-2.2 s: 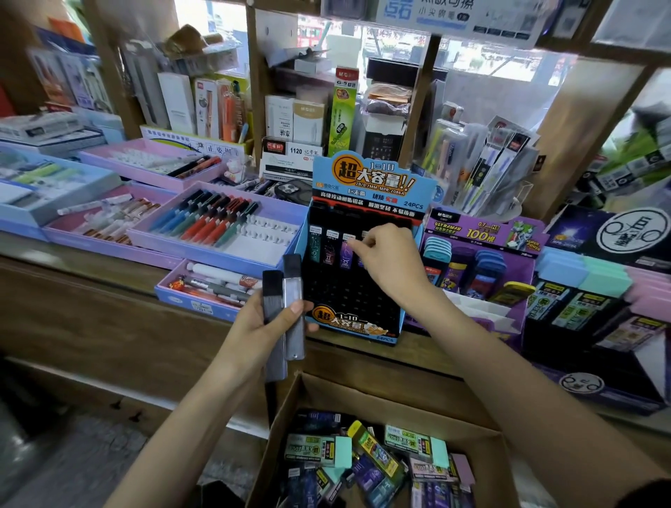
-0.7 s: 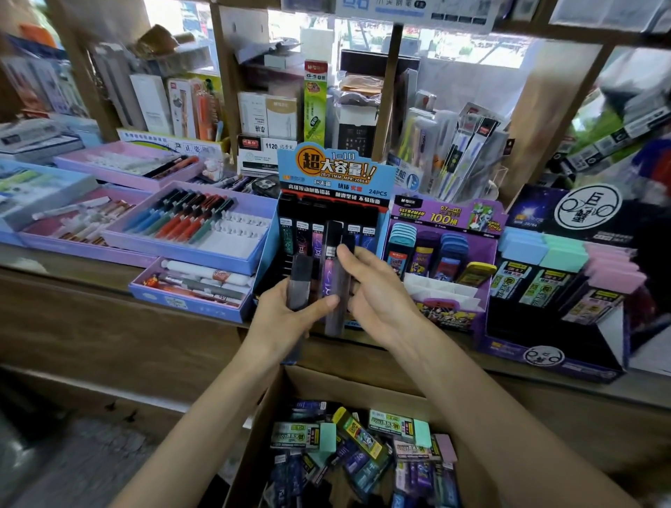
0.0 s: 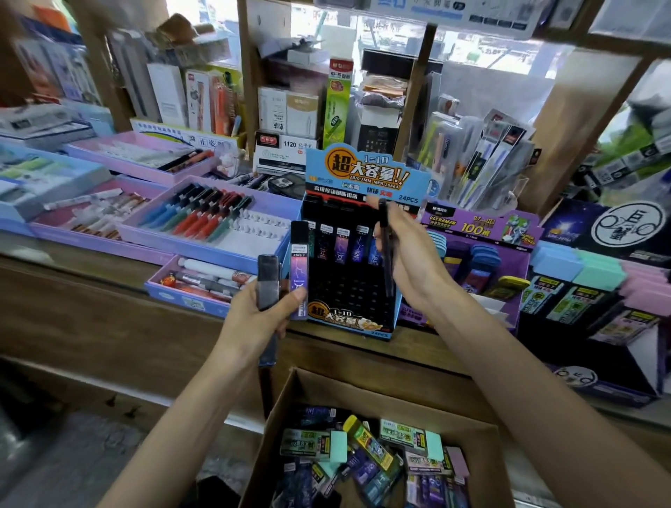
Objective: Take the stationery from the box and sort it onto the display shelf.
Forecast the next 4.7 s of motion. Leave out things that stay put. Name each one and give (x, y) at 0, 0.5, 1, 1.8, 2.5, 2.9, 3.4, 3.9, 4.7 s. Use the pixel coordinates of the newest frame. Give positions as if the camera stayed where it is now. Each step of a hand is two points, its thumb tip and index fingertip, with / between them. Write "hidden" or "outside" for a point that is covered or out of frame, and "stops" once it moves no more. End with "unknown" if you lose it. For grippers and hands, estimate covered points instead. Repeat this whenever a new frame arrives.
black lead case with red pattern: (386, 249) (362, 237) (358, 245) stops
pink-purple lead case with black cap: (300, 270) (293, 272) (297, 275) (348, 282) (379, 245) (384, 244) (376, 251) stops
dark blue lead case with black cap: (267, 309) (262, 310) (266, 312) (312, 297) (316, 308) (316, 303) (317, 302) (338, 304) (397, 249)
blue and pink lead case with black cap: hidden hidden hidden hidden (299, 287) (297, 290) (297, 289) (316, 286) (301, 311)
left hand: (304, 291)/(284, 303) (296, 291)/(279, 304) (298, 296)/(279, 306) (347, 301)/(336, 312) (330, 289)/(334, 293) (338, 297)/(335, 269) (341, 299)/(336, 271) (365, 296)/(357, 265) (321, 277)/(328, 283)
right hand: (390, 203)/(365, 197) (372, 206)/(373, 203) (370, 214)/(368, 209) (359, 230)/(357, 234) (387, 209)/(386, 200) (393, 207)/(391, 197) (378, 220)/(383, 218) (350, 263)/(348, 258) (398, 217)/(400, 210)

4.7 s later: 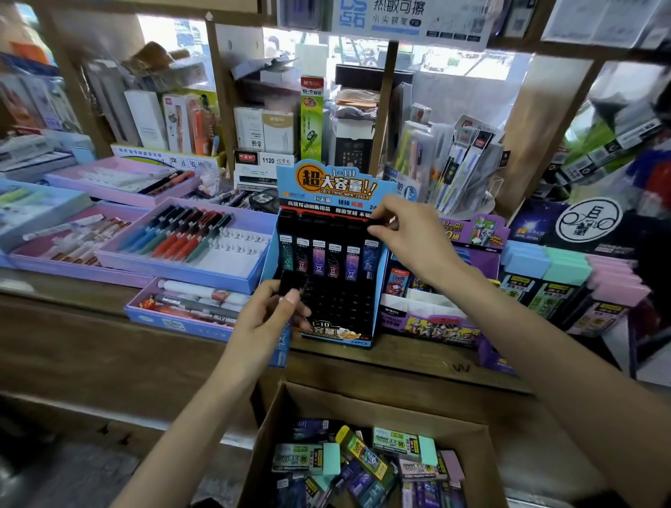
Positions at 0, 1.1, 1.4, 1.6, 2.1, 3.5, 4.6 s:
blue and pink lead case with black cap: (284, 325) (297, 315) (302, 275) (306, 245) (286, 252) (282, 256) (282, 256)
left hand: (294, 291)/(302, 296) (313, 292)/(310, 284) (303, 285)/(291, 268) (264, 295)/(240, 271) (261, 306)/(249, 296) (322, 494)/(299, 444) (310, 501)/(278, 485)
right hand: (369, 227)/(370, 220) (322, 255)/(320, 259) (315, 245)/(318, 243) (317, 206)/(321, 206) (289, 219)/(292, 216) outside/(435, 487) (422, 491)/(428, 473)

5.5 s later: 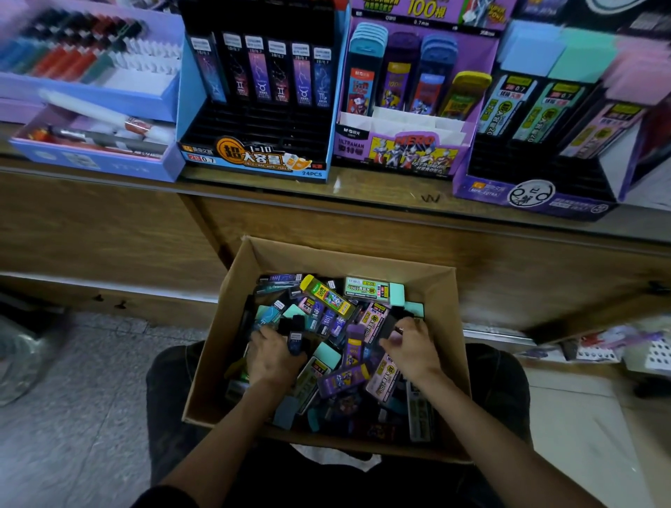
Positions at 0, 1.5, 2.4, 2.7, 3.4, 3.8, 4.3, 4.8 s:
wide lead case with pink cap: (386, 374) (391, 366) outside (655, 99) (626, 122) stops
purple lead case with yellow label: (353, 348) (363, 350) (452, 159) (476, 147) (490, 133) (469, 129) (413, 96) (401, 71)
purple lead case with yellow label: (344, 380) (349, 360) (434, 176) (459, 170) (475, 161) (447, 159) (324, 133) (284, 134)
blue galaxy lead case with black cap: (296, 335) (336, 341) (404, 153) (429, 147) (437, 144) (410, 141) (283, 128) (244, 126)
left hand: (307, 349)/(267, 330) (356, 360)/(359, 346) (444, 175)/(439, 162) (473, 171)/(463, 153) (491, 154)/(467, 152) (465, 151)/(450, 143) (335, 126)/(326, 124) (293, 123)/(290, 118)
right hand: (382, 337)/(393, 326) (399, 342)/(397, 333) outside (634, 88)/(657, 63) (637, 98)/(658, 64) (477, 94)/(460, 105) (448, 35)/(454, 36) (415, 26)/(418, 10)

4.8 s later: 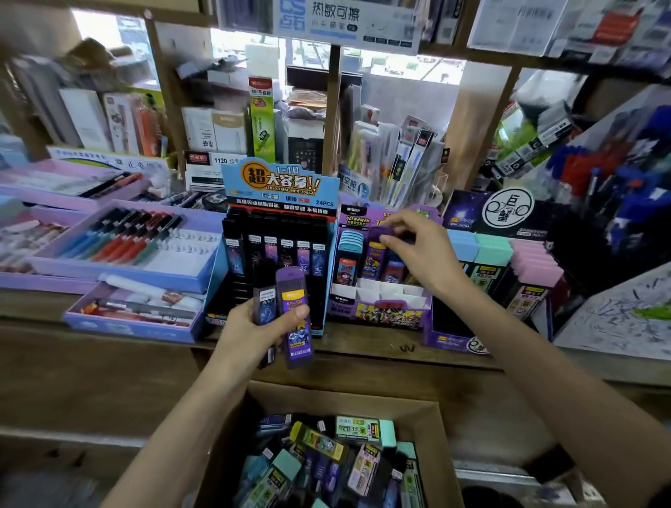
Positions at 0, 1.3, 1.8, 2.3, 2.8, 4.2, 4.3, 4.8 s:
purple lead case with yellow label: (296, 316) (399, 241) (379, 250) (373, 255) (372, 263) stops
dark teal-blue lead case with black cap: hidden (310, 298) (314, 312) (317, 316) (321, 319) (286, 276) (267, 255) (245, 249)
blue galaxy lead case with black cap: (266, 311) (301, 299) (297, 307) (300, 308) (305, 312) (214, 320) (205, 318) (186, 327)
left hand: (304, 311)/(298, 300) (323, 285)/(324, 297) (313, 291)/(329, 302) (321, 304)/(333, 306) (328, 306)/(340, 306) (225, 294)/(229, 303) (212, 296)/(223, 301) (188, 306)/(202, 310)
right hand: (381, 236)/(382, 226) (410, 214)/(415, 207) (385, 226)/(385, 216) (379, 234)/(378, 223) (377, 252)/(378, 232) (280, 235)/(282, 226) (272, 219)/(280, 212) (246, 225)/(250, 218)

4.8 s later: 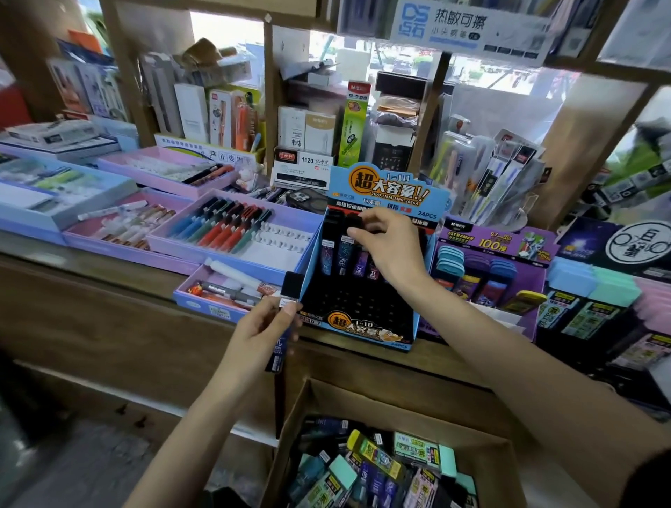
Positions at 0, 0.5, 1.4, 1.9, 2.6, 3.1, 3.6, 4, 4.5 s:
blue galaxy lead case with black cap: (283, 322) (293, 318) (367, 258) (361, 264) stops
wide lead case with mint cap: hidden hidden hidden hidden (328, 488) (328, 488) (333, 507) (336, 502) (337, 499)
left hand: (293, 303)/(304, 308) (303, 300)/(315, 301) (344, 330)/(339, 302) (339, 324)/(339, 301) (362, 422)/(362, 396) outside/(324, 468) (338, 506)/(318, 467) outside/(312, 470) outside/(317, 490)
right hand: (349, 229)/(354, 222) (341, 238)/(361, 254) (376, 231)/(376, 225) (367, 235)/(372, 235) (452, 425)/(446, 421) outside outside outside outside

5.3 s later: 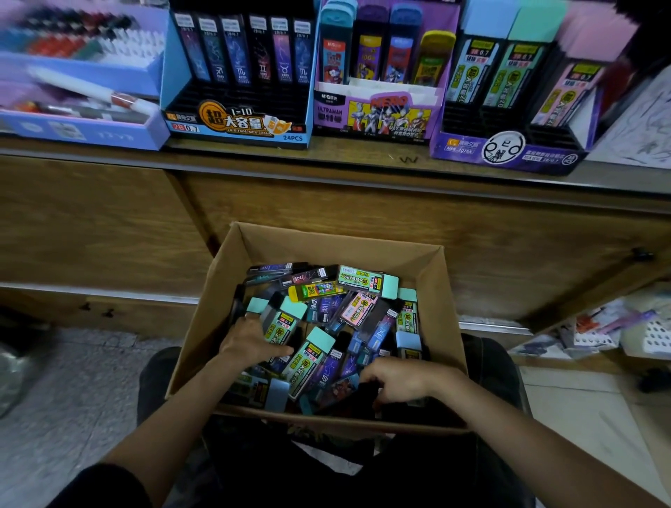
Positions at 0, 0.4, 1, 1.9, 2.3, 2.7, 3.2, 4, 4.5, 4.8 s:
teal lead case with black cap: hidden (382, 371) (366, 277) (467, 45) outside (255, 16) (249, 39) stops
dark green lead case with black cap: hidden (367, 375) (350, 269) (324, 81) (226, 63) (175, 79) (178, 76) outside (276, 31) (275, 41)
wide lead case with mint cap: (282, 326) (271, 324) (333, 255) (303, 74) (204, 57) (152, 75) (158, 75) (190, 74) (187, 86) (189, 84)
grey translucent lead case with black cap: hidden (268, 320) (314, 262) (287, 84) (189, 68) (136, 89) (141, 86) (157, 67) (153, 78) (155, 77)
left hand: (292, 350)/(256, 317) (282, 336)/(262, 342) (342, 273)/(344, 267) (325, 102)/(324, 102) (229, 89)/(234, 92) (182, 109)/(188, 107) (182, 100)/(194, 107) (196, 74)/(208, 77) (189, 86)/(203, 90) (190, 85)/(202, 87)
right hand: (371, 400)/(359, 391) (363, 366)/(355, 352) (360, 246)/(360, 234) outside outside outside (238, 3)/outside outside (261, 2)/outside (270, 10)/outside

